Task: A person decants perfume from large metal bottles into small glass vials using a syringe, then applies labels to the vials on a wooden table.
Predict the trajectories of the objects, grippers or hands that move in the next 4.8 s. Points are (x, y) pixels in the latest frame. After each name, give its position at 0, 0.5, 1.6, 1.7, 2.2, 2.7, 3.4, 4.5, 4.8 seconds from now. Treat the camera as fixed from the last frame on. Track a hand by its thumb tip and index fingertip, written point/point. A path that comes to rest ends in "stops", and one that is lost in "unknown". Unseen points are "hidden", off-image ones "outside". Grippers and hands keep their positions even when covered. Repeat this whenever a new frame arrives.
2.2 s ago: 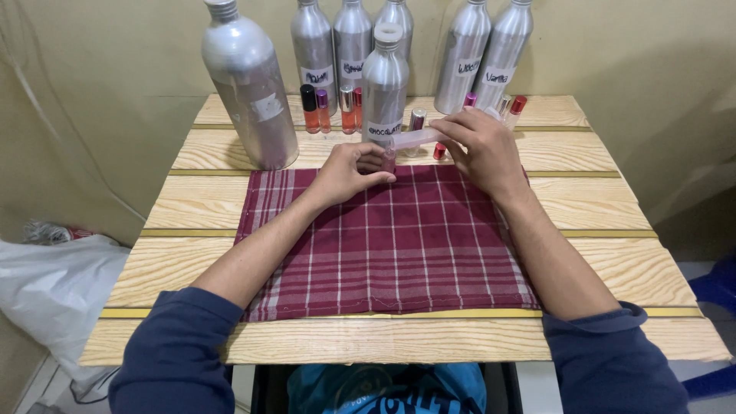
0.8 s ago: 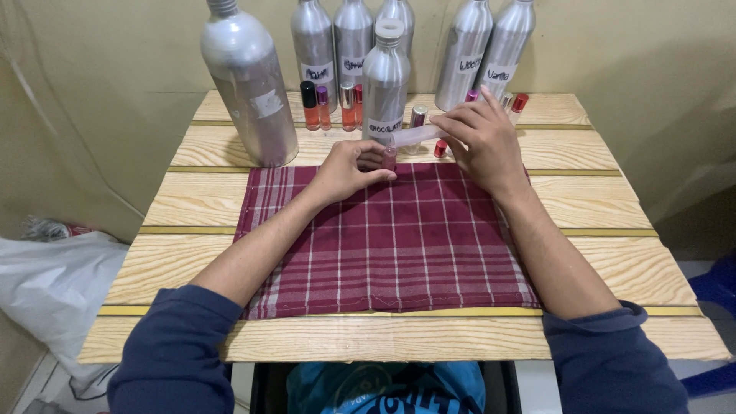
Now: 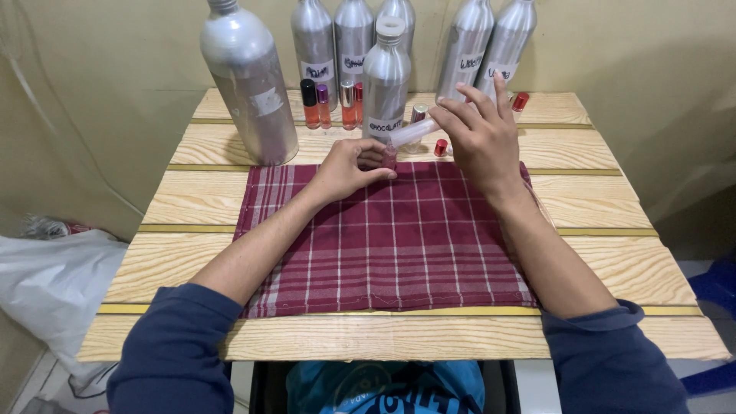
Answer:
right hand: (452, 112)/(433, 107) (448, 109)/(428, 105) (430, 102)/(428, 104) (429, 101)/(425, 102) (426, 98)/(421, 99) (426, 98)/(422, 100) (431, 100)/(426, 102) (439, 102)/(431, 100) (442, 101)/(433, 101)

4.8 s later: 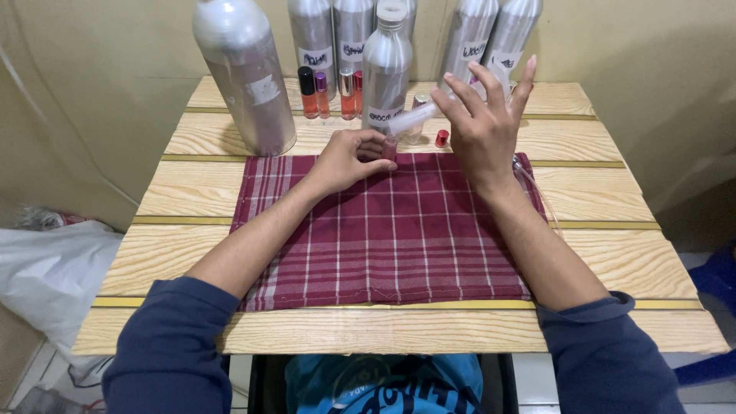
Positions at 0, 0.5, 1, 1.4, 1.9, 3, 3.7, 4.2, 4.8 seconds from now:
translucent plastic measuring cylinder: (439, 106) (440, 106) (441, 104) (448, 100) (449, 102) (446, 112) (446, 111) (519, 82) (546, 107)
right hand: (444, 91)/(434, 90) (443, 91)/(433, 89) (437, 91)/(431, 91) (427, 84)/(426, 91) (423, 87)/(425, 94) (443, 97)/(434, 95) (445, 98)/(437, 96) (494, 80)/(521, 83) (517, 122)/(538, 117)

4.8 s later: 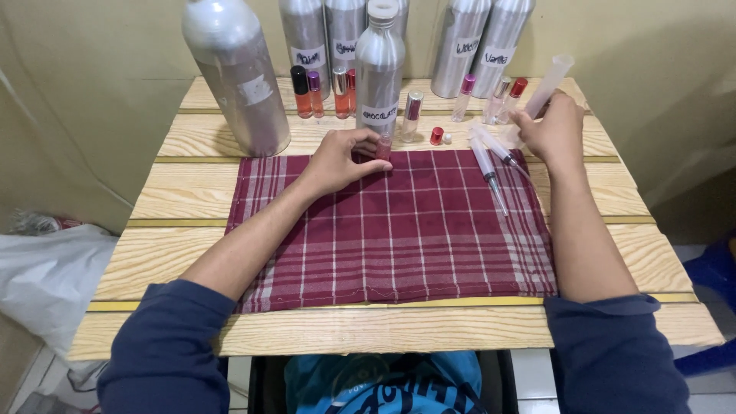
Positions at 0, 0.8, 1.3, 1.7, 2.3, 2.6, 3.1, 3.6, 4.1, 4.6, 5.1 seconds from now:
translucent plastic measuring cylinder: (538, 100) (557, 96) stops
small uncapped glass vial: (383, 149) (338, 127) stops
syringe with long flexible tube: (493, 145) (498, 147) (502, 116) (505, 88) (542, 60) (531, 68) (474, 145) (486, 125) (471, 138) stops
left hand: (392, 169)/(385, 139) (341, 141)/(343, 118) (337, 145)/(339, 108) (343, 126)/(334, 85) (350, 104)/(327, 69) (314, 50)/(314, 44) (294, 37)/(309, 31) (300, 41)/(312, 36) stops
right hand: (512, 116)/(532, 111) (494, 144)/(507, 142) (494, 126)/(500, 124) (495, 99)/(509, 87) (490, 68)/(510, 53) (500, 77)/(515, 73) (451, 148)/(465, 161) (445, 121)/(478, 145) (458, 146)/(464, 158) (450, 147)/(457, 160) (457, 145)/(453, 153)

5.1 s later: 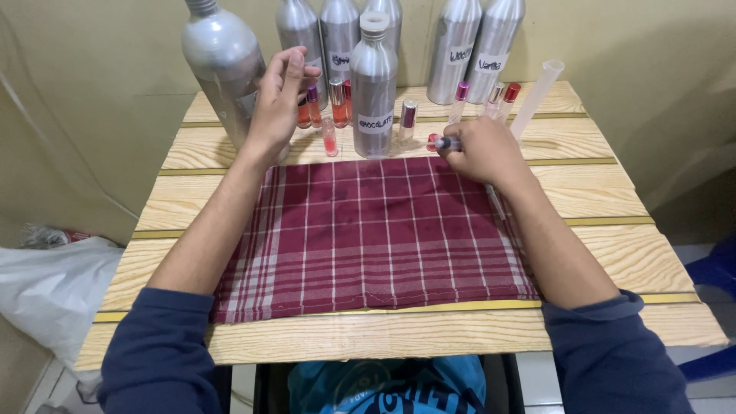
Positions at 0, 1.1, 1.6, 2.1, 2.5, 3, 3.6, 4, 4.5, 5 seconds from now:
translucent plastic bottle stopper: (374, 21) (374, 21) (373, 21) (376, 19) (375, 19) (373, 19) (375, 20) (372, 15) (364, 8) (326, 66)
left hand: (296, 55)/(308, 50) (380, 9)/(383, 1) (385, 17)/(385, 10) (389, 18)/(385, 5) (380, 18)/(379, 3) (381, 20)/(383, 11) (394, 16)/(377, 16) (395, 4)/(379, 18) (375, 22)/(362, 30) (325, 80)/(315, 77)
right hand: (453, 150)/(450, 158) (458, 160)/(460, 168) stops

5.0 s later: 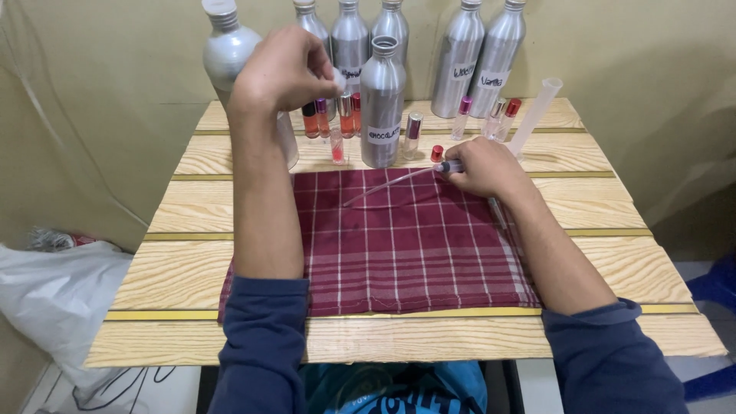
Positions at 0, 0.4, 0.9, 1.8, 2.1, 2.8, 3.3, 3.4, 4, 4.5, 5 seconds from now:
syringe with long flexible tube: (458, 166) (458, 166) (457, 166) (460, 165) (471, 141) (479, 43) outside outside (429, 32) stops
translucent plastic bottle stopper: (337, 79) hidden hidden (304, 158) (304, 158) (304, 158) hidden hidden hidden hidden hidden
left hand: (335, 93)/(326, 89) (310, 139)/(309, 130) (320, 141)/(317, 127) (310, 134)/(320, 128) (339, 68)/(339, 67) outside outside/(364, 7) (349, 5)/(370, 13) (387, 66)/(380, 34) stops
right hand: (456, 174)/(460, 182) (459, 173)/(459, 182) (453, 178)/(450, 174) (450, 173)/(462, 182) (461, 160)/(459, 154) (495, 37)/(499, 24) outside outside (445, 8)/outside (460, 7)/outside outside

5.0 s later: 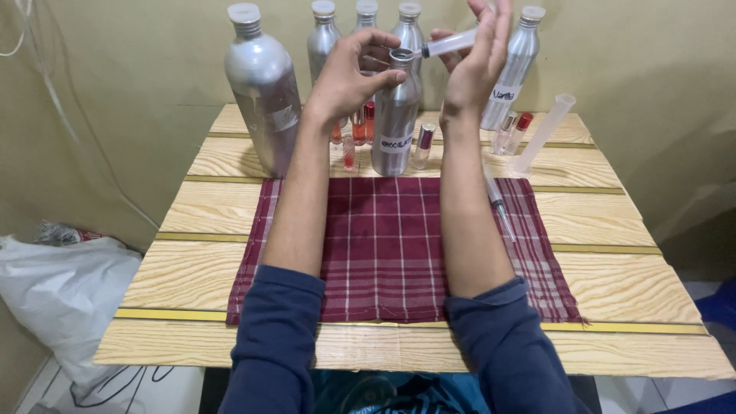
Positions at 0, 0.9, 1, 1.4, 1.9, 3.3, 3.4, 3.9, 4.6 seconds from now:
syringe with long flexible tube: (452, 44) (445, 40) (443, 38) (455, 34) (457, 45) (452, 45) (453, 44) (454, 46) (495, 37)
right hand: (489, 15)/outside (501, 5)/(478, 12) (501, 5)/(480, 18) (506, 3)/(488, 1) (493, 34)/outside (488, 30)/(495, 3) (490, 28)/(500, 0) (475, 26)/outside (526, 21)/(549, 18)

